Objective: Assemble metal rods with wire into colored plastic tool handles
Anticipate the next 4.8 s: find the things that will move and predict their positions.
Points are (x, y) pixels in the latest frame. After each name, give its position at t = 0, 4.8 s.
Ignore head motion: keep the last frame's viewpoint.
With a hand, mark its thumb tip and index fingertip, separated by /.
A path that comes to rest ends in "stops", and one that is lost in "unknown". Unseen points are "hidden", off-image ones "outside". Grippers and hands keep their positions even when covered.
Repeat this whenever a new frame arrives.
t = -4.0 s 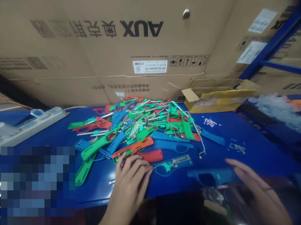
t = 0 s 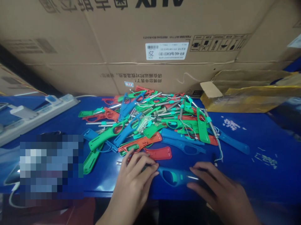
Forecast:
blue lighter body with metal rod: (165, 174) (177, 170)
left hand: (156, 167)/(161, 168) (185, 180)/(186, 189)

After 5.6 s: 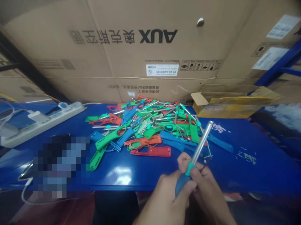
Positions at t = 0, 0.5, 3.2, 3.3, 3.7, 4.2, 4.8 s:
blue lighter body with metal rod: (184, 179) (181, 192) (133, 152) (134, 153) (135, 152) (133, 151) (138, 156)
red-handled screwdriver: hidden hidden hidden (174, 189) (169, 185) (171, 182) (170, 187)
left hand: (198, 181)/(199, 178) (198, 195)/(202, 197) (147, 145)/(143, 148) (146, 145)/(143, 148) (148, 146)/(147, 150) (144, 146)/(144, 150) (133, 151)/(146, 150)
right hand: (188, 166)/(179, 173) (189, 185)/(179, 180) unknown

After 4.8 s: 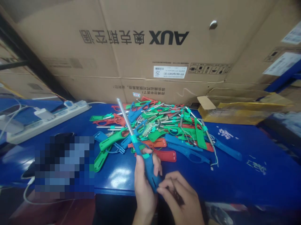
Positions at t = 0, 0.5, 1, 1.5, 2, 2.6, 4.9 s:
blue lighter body with metal rod: (144, 159) (148, 151) (137, 149) (145, 143) (152, 140) (154, 137) (158, 137)
red-handled screwdriver: (177, 194) (182, 178) (196, 170) (185, 154) (198, 165) (199, 167) hidden
left hand: (139, 154)/(152, 154) (147, 161)/(165, 160) (140, 151)/(151, 149) (153, 150)/(156, 142) (159, 150)/(163, 146) (162, 151)/(166, 157) (157, 152)/(158, 148)
right hand: (160, 185)/(159, 195) (166, 176)/(159, 170) (179, 165)/(174, 159) (184, 160)/(182, 152) (202, 162)/(199, 163) (205, 163)/(201, 164) unknown

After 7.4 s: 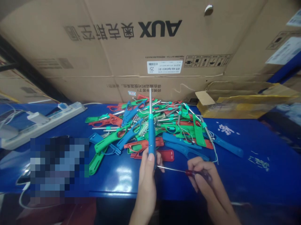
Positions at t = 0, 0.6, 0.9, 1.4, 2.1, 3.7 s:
blue lighter body with metal rod: (151, 136) (150, 135) (151, 135) (160, 136) (159, 136) (154, 137)
red-handled screwdriver: (189, 173) (187, 168) (187, 167) (191, 169) (191, 171) (188, 174)
left hand: (152, 151)/(158, 156) (150, 152)/(156, 156) (152, 152)/(158, 156) (158, 153)/(162, 150) (157, 153)/(162, 150) (153, 150)/(157, 146)
right hand: (196, 169)/(192, 169) (192, 166)/(189, 170) (192, 167)/(188, 164) (197, 168)/(193, 165) (198, 171)/(193, 171) (193, 172)/(196, 192)

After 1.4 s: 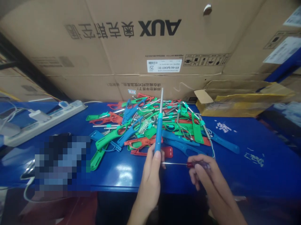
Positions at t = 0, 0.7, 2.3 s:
right hand: (195, 163)/(191, 161) (195, 166)/(191, 167) (190, 166)/(193, 185)

